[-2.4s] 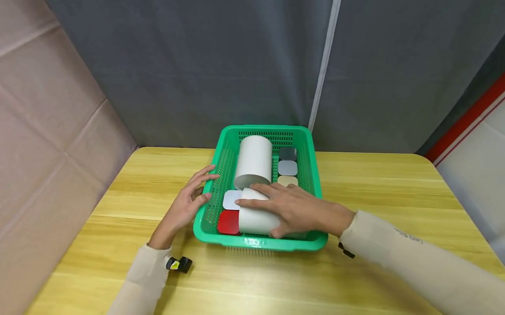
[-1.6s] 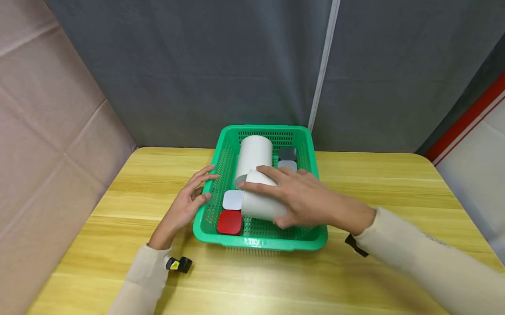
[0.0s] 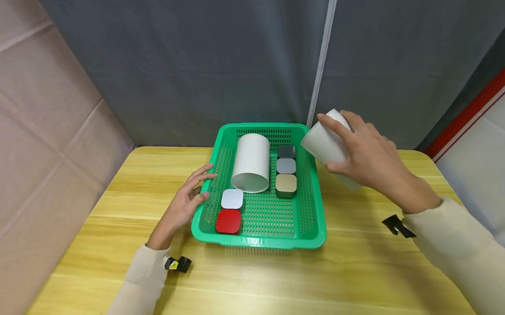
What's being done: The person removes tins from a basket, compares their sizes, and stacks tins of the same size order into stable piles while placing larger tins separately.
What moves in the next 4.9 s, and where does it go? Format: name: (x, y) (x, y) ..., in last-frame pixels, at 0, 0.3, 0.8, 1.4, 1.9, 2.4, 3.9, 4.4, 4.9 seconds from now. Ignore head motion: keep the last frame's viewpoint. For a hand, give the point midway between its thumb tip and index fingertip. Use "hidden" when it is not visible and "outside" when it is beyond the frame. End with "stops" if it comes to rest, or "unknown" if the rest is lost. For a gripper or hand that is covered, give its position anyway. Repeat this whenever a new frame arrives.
large white cylindrical tin: hidden (343, 144) (347, 136) (349, 135) (347, 139) stops

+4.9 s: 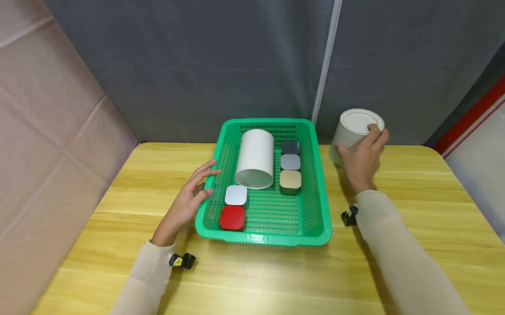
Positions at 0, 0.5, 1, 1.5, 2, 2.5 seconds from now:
right hand: (358, 133) (356, 132) (355, 134) (342, 135) (321, 134) (305, 129)

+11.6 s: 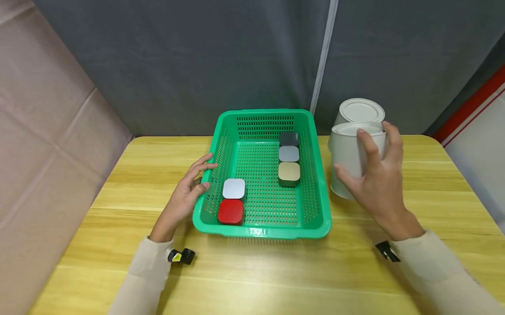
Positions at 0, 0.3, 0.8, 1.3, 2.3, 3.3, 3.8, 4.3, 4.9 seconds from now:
right hand: (351, 147) (352, 151) (353, 154) (355, 158) (352, 165) (355, 164) (355, 163) (357, 160) (357, 155)

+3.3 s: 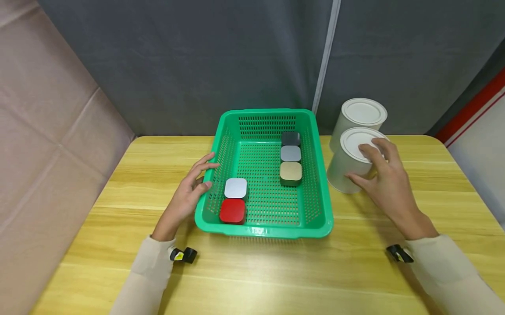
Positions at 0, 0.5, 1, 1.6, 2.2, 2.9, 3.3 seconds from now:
right hand: (357, 164) (357, 163) (359, 160) (359, 155) (340, 141) (300, 136) (271, 135)

